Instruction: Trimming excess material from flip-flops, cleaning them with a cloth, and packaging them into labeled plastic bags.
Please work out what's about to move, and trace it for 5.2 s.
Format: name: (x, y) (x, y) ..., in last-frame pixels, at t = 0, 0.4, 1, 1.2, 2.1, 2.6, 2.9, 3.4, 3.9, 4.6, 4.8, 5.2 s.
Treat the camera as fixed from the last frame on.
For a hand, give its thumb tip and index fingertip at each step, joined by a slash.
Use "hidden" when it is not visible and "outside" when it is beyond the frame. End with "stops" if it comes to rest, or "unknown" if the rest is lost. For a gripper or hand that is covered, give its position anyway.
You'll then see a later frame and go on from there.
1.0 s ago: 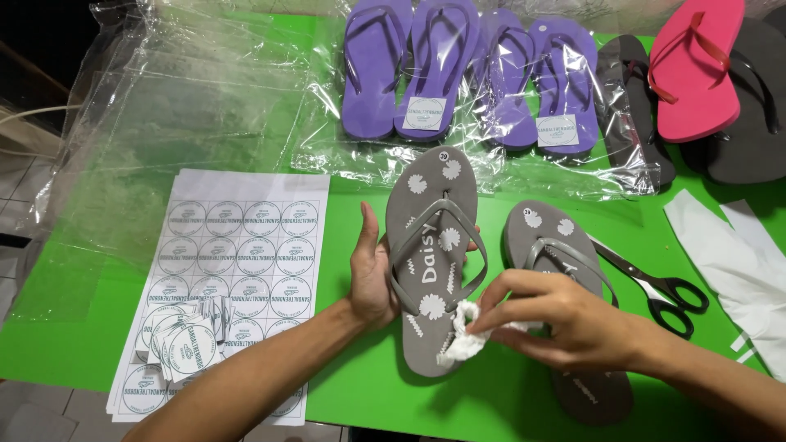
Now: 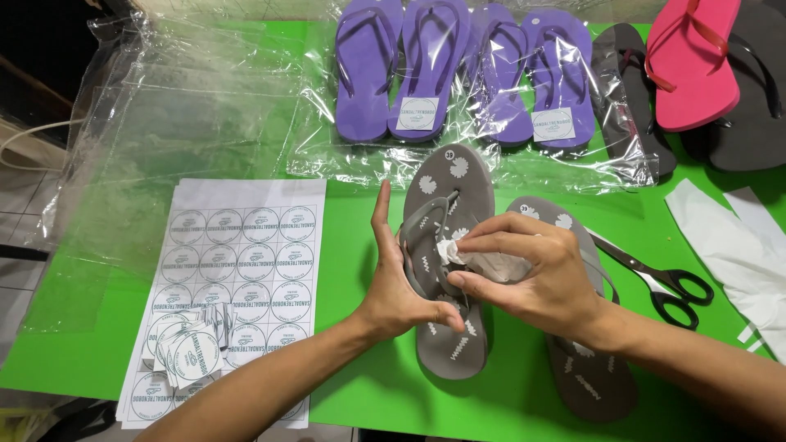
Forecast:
gray daisy-print flip-flop: (450, 260) (444, 254) (452, 261) (449, 262) (437, 268) (459, 270) (459, 264) (437, 267) (430, 276) (435, 308) (427, 289) (428, 297)
crumpled white wiping tissue: (473, 258) (473, 230) (490, 170) (472, 223) (484, 177) (465, 199) (466, 249) (466, 269) (470, 250) (466, 198) (492, 199) (431, 231)
left hand: (463, 318)/(385, 180) (456, 266)/(396, 185) (447, 274)/(406, 186) (448, 275)/(407, 186) (426, 276)/(427, 198) (452, 274)/(434, 198) (452, 268)/(416, 194) (413, 234)/(439, 207) (415, 254)/(452, 234) (415, 240)/(449, 226) (414, 247)/(430, 219) (431, 249)/(439, 235)
right hand: (452, 279)/(459, 248) (483, 249)/(470, 213) (506, 168)/(496, 156) (502, 212)/(482, 207) (509, 206)/(492, 192) (487, 212)/(475, 211) (493, 275)/(466, 270) (493, 278)/(462, 284) (477, 248)/(462, 225) (476, 210)/(464, 199) (505, 218)/(490, 206) (460, 240)/(434, 231)

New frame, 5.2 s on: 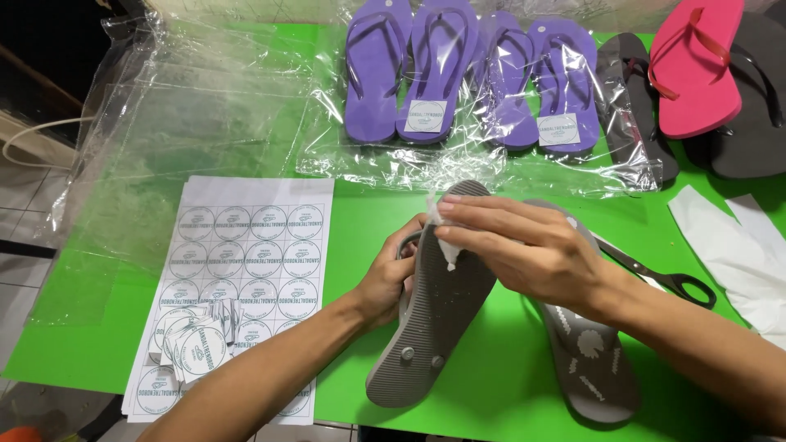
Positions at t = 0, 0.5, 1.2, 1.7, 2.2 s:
gray daisy-print flip-flop: (437, 295) (436, 278) stops
crumpled white wiping tissue: (443, 228) (499, 185) (480, 252) (450, 290) (395, 303)
left hand: (440, 247)/(449, 234) (433, 244)/(431, 224) (433, 241)/(427, 223) (426, 245)/(425, 224) (424, 246)/(424, 221)
right hand: (472, 237)/(447, 227) (503, 217)/(485, 197) (509, 262)/(477, 266) (483, 294)/(459, 303) (420, 304)/(407, 313)

